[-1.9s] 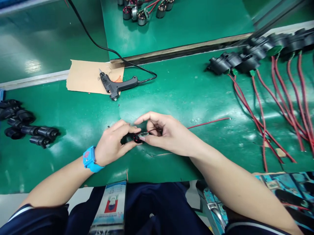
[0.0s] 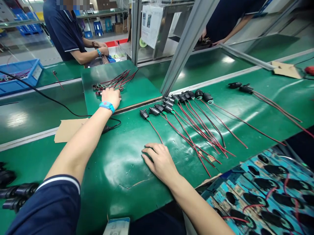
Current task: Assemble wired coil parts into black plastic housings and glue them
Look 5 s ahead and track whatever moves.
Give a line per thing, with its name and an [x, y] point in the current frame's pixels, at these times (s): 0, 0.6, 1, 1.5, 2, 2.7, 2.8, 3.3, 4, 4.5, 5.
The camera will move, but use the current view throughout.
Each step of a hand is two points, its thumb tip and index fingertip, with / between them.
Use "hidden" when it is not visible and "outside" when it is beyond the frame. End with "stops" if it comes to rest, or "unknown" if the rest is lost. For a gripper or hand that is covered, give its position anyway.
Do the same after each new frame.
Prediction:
coil with green board and red wire: hidden [92, 175] [90, 177] [94, 177] [95, 178] [93, 174] [94, 173] [106, 154] [105, 161] [100, 171] [110, 152]
black plastic housing: hidden hidden hidden hidden hidden hidden hidden [91, 170] [95, 171] [94, 174] [100, 172]
left hand: [121, 99]/[120, 97] [97, 179]/[89, 169] [96, 183]/[87, 169] [99, 185]/[89, 171] [100, 186]/[98, 176] [18, 187]/[7, 180] [28, 188]/[21, 178] [102, 174]/[100, 163] [106, 173]/[93, 163] [111, 175]/[100, 151] [105, 176]/[109, 164]
right hand: [144, 154]/[142, 152] [103, 163]/[96, 156] [104, 173]/[97, 166] [101, 166]/[102, 170] [99, 182]/[99, 174] [100, 176]/[99, 168] [100, 175]/[99, 167] [110, 156]/[111, 150] [108, 166]/[109, 159] [106, 173]/[106, 166] [114, 156]/[115, 149]

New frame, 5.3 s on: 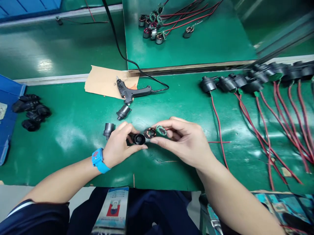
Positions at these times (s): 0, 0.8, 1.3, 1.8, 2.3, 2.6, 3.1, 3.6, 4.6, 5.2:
coil with green board and red wire: [150, 133] [141, 142] [144, 140] [142, 138] [165, 120] [201, 91] [202, 88] stops
coil with green board and red wire: [188, 32] [188, 32] [188, 32] [188, 32] [188, 32] [188, 32] [184, 51] [176, 81] [140, 139] [141, 146]
black plastic housing: [138, 139] [139, 141] [139, 141] [138, 138] [158, 119] [193, 88] [201, 82] stops
left hand: [148, 148]/[138, 137] [147, 146]/[145, 134] [146, 144]/[147, 137] [146, 143]/[146, 133] [162, 123]/[165, 118] [194, 83]/[199, 70] [194, 30]/[192, 23] [186, 89]/[185, 65] [146, 143]/[139, 134] [142, 151]/[137, 144]
right hand: [151, 137]/[152, 129] [154, 138]/[148, 129] [145, 143]/[143, 130] [147, 147]/[147, 125] [176, 149]/[171, 135] [189, 128]/[202, 111] [187, 126]/[186, 120] [188, 125]/[192, 110] [141, 146]/[162, 145] [147, 159]/[142, 142]

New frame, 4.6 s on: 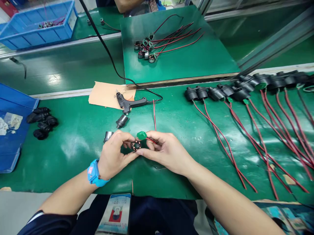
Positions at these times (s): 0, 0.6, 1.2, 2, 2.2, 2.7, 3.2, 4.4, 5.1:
coil with green board and red wire: [136, 146] [136, 152] [144, 136] [146, 142] [143, 145] [143, 147] [143, 146] [145, 147] [144, 144]
black plastic housing: [108, 136] [108, 136] [108, 136] [138, 145] [138, 145] [140, 147] [140, 146] [143, 147] [141, 144]
left hand: [142, 150]/[135, 141] [137, 156]/[133, 150] [110, 128]/[103, 127] [141, 151]/[141, 134] [140, 153]/[141, 132] [143, 155]/[140, 134] [142, 153]/[140, 134] [143, 152]/[146, 146] [145, 150]/[146, 139]
right hand: [136, 151]/[155, 151] [140, 163]/[137, 148] [145, 140]/[145, 134] [148, 147]/[147, 137] [145, 150]/[143, 140] [149, 152]/[142, 137] [158, 144]/[155, 147] [150, 146]/[143, 137] [147, 148]/[144, 138]

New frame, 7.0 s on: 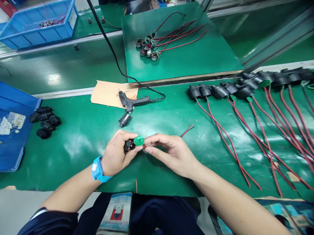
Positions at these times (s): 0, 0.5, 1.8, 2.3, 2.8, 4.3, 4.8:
coil with green board and red wire: [130, 144] [124, 141] [118, 141] [117, 141] [114, 141] [127, 139] [131, 139]
black plastic housing: [129, 146] [122, 142] [116, 143] [116, 142] [113, 142] [124, 139] [129, 139]
black hot glue gun: [131, 103] [128, 103] [166, 138] [166, 136] [147, 139] [133, 105] [133, 105]
left hand: [141, 147]/[138, 137] [132, 140]/[129, 132] [127, 140]/[124, 132] [126, 140]/[122, 132] [124, 140]/[119, 131] [133, 144]/[125, 118] [132, 142]/[134, 133]
right hand: [144, 148]/[142, 146] [145, 107]/[135, 99] [162, 126]/[156, 117] [164, 128]/[156, 120] [161, 125]/[150, 120] [141, 140]/[135, 138] [143, 147]/[135, 139]

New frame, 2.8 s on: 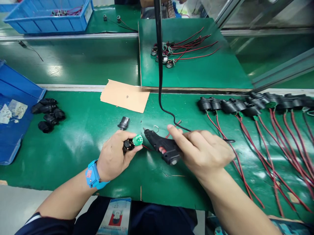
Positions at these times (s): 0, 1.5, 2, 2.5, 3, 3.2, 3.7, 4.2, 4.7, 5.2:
coil with green board and red wire: [129, 144] [141, 143] [144, 144] [144, 144] [139, 144] [141, 145] [143, 150] [142, 147] stops
black plastic housing: [128, 146] [138, 144] [140, 143] [141, 144] [137, 143] [138, 144] [140, 150] [141, 147] [138, 146] [140, 148]
black hot glue gun: [166, 148] [146, 108] stops
left hand: [140, 145]/[135, 135] [145, 150]/[141, 122] [143, 147]/[147, 138] [145, 146]/[149, 139] [143, 145]/[144, 141] [144, 147]/[145, 142] [149, 161]/[153, 148] [148, 153]/[154, 145] [145, 147]/[149, 143] [148, 150]/[147, 138]
right hand: [177, 134]/[169, 127] [157, 147]/[151, 144] [161, 154]/[151, 145] [158, 154]/[148, 147] [153, 152]/[150, 150] [151, 151]/[148, 147] [157, 157]/[147, 150] [156, 154]/[147, 149] [151, 151]/[149, 151] [145, 156]/[147, 145]

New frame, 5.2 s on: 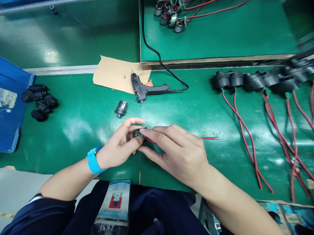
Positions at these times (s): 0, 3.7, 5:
coil with green board and red wire: [138, 135] hidden outside
black plastic housing: [137, 135] hidden outside
left hand: [145, 137]/[145, 124] [311, 214]/[295, 190] unknown

